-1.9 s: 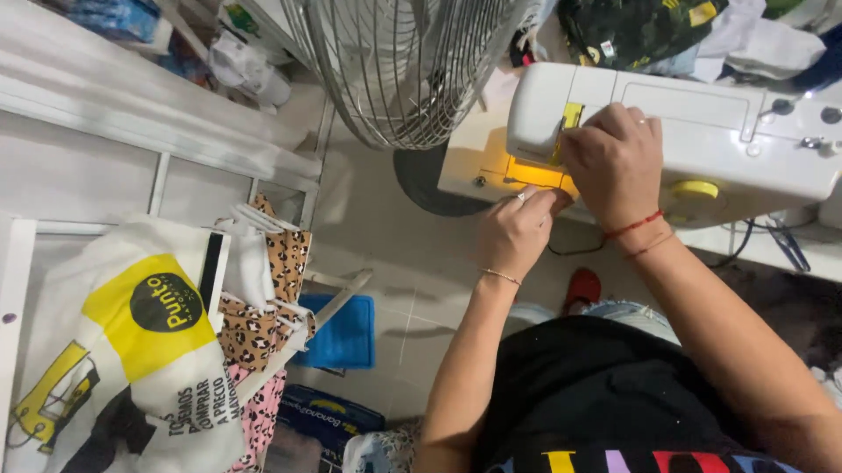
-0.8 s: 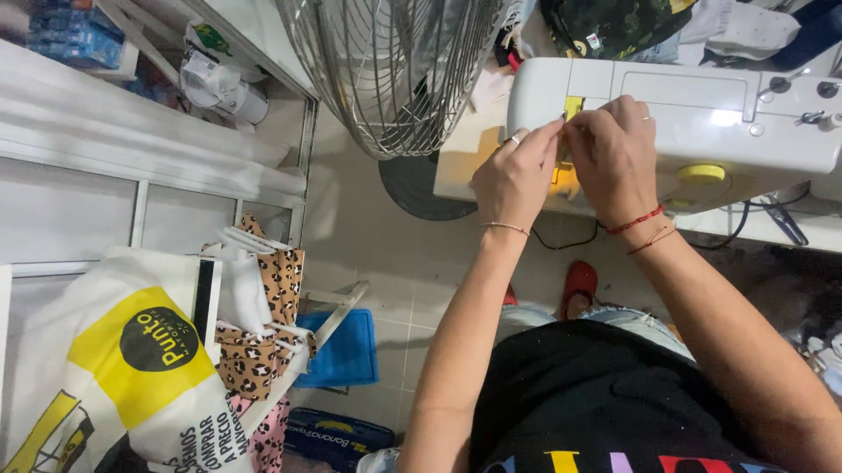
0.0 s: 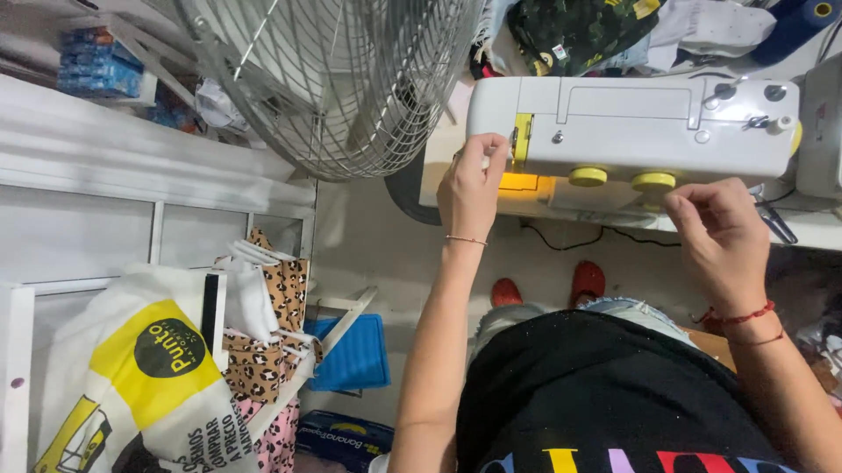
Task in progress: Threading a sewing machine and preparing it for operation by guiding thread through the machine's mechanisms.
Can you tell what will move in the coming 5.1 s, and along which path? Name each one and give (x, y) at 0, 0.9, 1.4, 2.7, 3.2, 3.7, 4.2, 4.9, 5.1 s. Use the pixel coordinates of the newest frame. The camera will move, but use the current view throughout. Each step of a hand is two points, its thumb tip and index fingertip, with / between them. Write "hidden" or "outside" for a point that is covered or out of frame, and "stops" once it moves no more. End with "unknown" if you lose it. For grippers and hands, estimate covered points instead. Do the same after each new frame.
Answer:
small bobbin of white thread: (484, 162) (491, 194) (489, 236) (490, 254) (477, 253) hidden hidden (508, 305) (503, 303)
length of white thread: hidden hidden hidden (525, 234) (525, 237) hidden hidden (513, 238) (525, 254)
left hand: (504, 147)/(500, 150) (517, 186)/(522, 192) (517, 225)/(516, 229) (502, 249)/(519, 239) (490, 247)/(500, 242) (514, 173)/(512, 161) (514, 204)/(522, 210) (525, 301)/(530, 302) (521, 300)/(526, 301)
right hand: (676, 198)/(676, 204) (575, 200)/(571, 188) (529, 207)/(516, 215) (535, 215)/(538, 216) (550, 225)/(554, 223) (578, 224)/(582, 230) (614, 221)/(621, 212) (522, 286)/(515, 289) (564, 319)/(551, 315)

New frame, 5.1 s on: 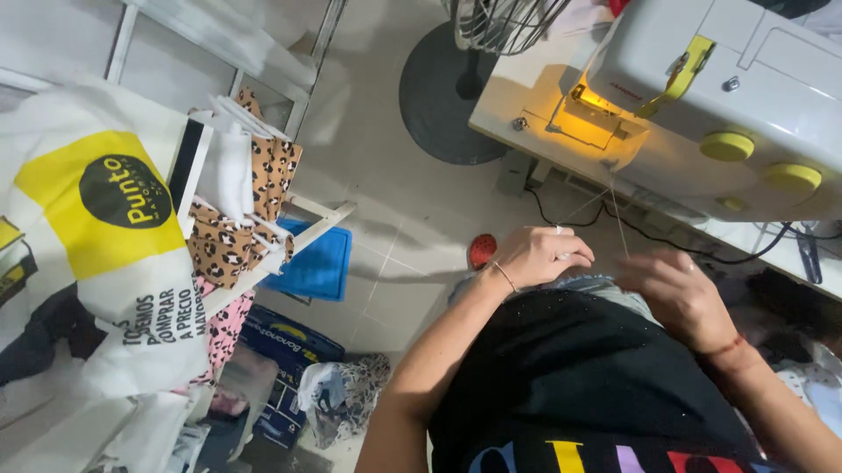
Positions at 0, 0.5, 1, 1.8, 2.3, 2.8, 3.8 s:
small bobbin of white thread: (562, 256) (553, 246) (563, 242) (654, 230) (631, 238) (622, 233) (590, 174)
length of white thread: (614, 210) hidden hidden hidden (645, 205) hidden hidden
left hand: (586, 259)/(590, 262) (583, 251)/(576, 251) (591, 242)/(594, 245) (675, 237)/(667, 239) (656, 239)/(642, 246) (651, 228)/(646, 236) (619, 158)/(620, 167)
right hand: (641, 293)/(618, 284) (748, 421)/(747, 414) (771, 334)/(765, 337) outside unknown

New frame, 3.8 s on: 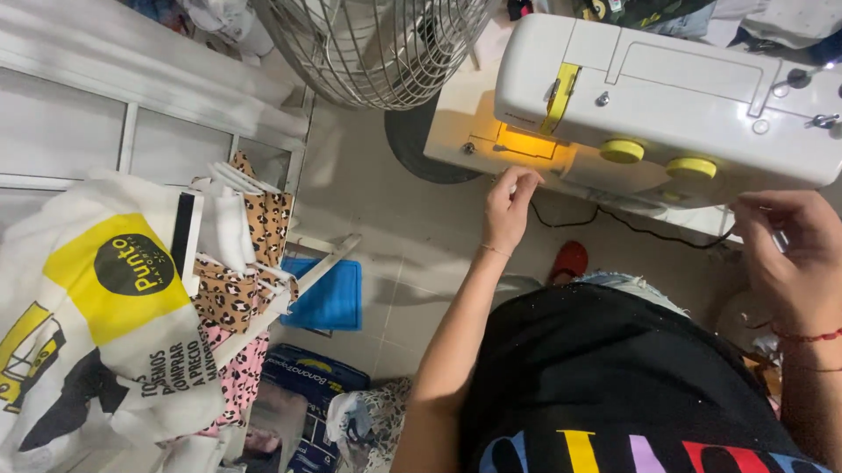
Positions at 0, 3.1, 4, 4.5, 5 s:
left hand: (531, 177)/(541, 183) (547, 132)/(558, 134) (533, 147)/(539, 152) (470, 211)/(479, 206) (501, 231)/(511, 241)

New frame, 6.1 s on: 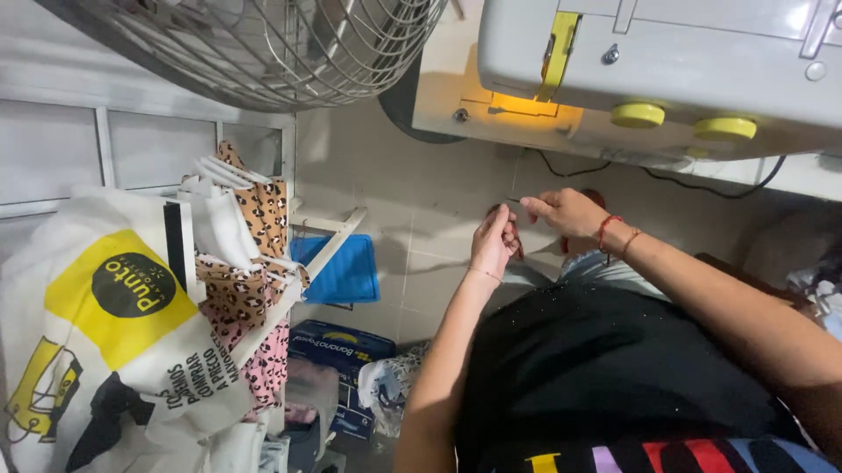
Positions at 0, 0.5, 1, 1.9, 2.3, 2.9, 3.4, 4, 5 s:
small bobbin of white thread: hidden hidden hidden (646, 214) (646, 213) (646, 211) (640, 242) hidden hidden
metal bobbin case: (460, 116) (460, 116) (460, 116) (460, 116) (460, 116) (515, 162) (614, 246) (643, 272) (620, 250)
black thread snips: (517, 201) (518, 196) (627, 218) outside stops
left hand: (506, 202)/(513, 214) (505, 202)/(512, 216) (526, 223)/(532, 232) (646, 220)/(640, 215) (595, 222)/(589, 213) (461, 130)/(468, 115) (617, 243)/(631, 226) (651, 254)/(675, 256) (631, 244)/(644, 233)
right hand: (522, 199)/(533, 221) (525, 197)/(534, 219) (636, 226)/(634, 234) (777, 175)/(791, 173) (617, 231)/(607, 217) (647, 221)/(649, 202) (653, 249)/(645, 221) (672, 277)/(660, 270) (674, 276)/(653, 291)

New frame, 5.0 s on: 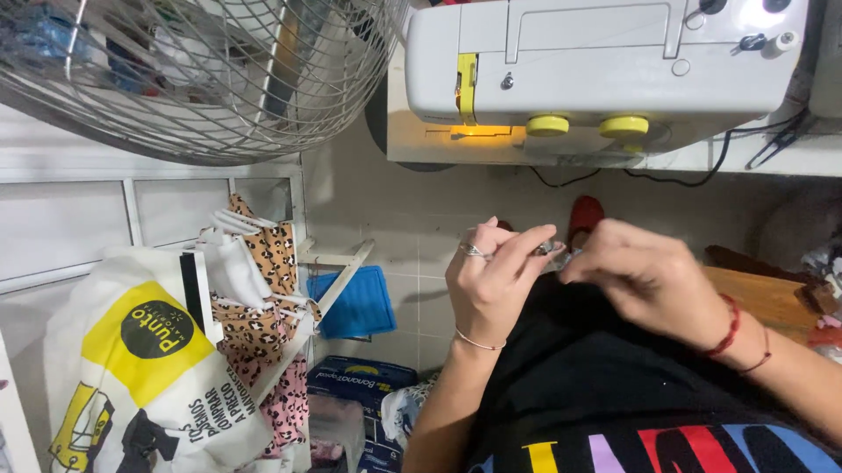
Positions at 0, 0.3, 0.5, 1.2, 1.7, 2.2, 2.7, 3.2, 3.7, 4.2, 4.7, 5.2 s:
metal bobbin case: (545, 248) (545, 251) (545, 245) (546, 238) (533, 211) hidden hidden hidden hidden hidden hidden hidden
length of white thread: hidden (576, 259) (572, 275) (574, 299) (575, 284) hidden hidden hidden hidden hidden hidden hidden
left hand: (547, 242)/(546, 230) (558, 251)/(546, 239) (564, 254)/(543, 236) (549, 236)/(545, 211) (533, 218)/(525, 220) (457, 134)/(462, 141) (475, 129)/(473, 132) (472, 131)/(471, 134) (473, 132)/(477, 132) (472, 133)/(471, 139) (486, 117)/(470, 134) (568, 236)/(551, 242)
right hand: (587, 265)/(569, 280) (630, 253)/(592, 267) (614, 271)/(589, 300) (561, 246)/(562, 240) (551, 210)/(562, 227) (570, 241)/(560, 211) (603, 230)/(591, 203) (631, 217)/(617, 194) (628, 222)/(613, 202) (627, 220)/(613, 202) (622, 223)/(607, 204) (656, 274)/(651, 258)

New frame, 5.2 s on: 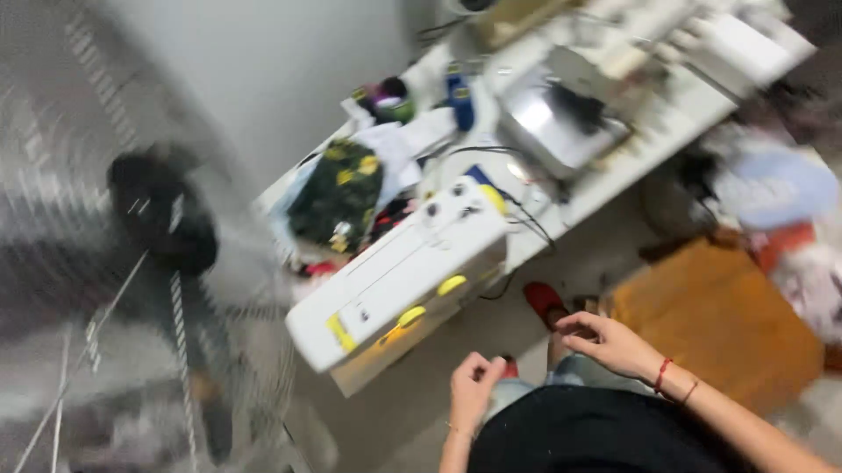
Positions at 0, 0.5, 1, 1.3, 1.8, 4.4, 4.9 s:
wooden chair: (717, 328) (717, 328) (823, 418) (791, 427) outside outside outside
right hand: (569, 343)/(559, 332) outside outside outside outside outside outside

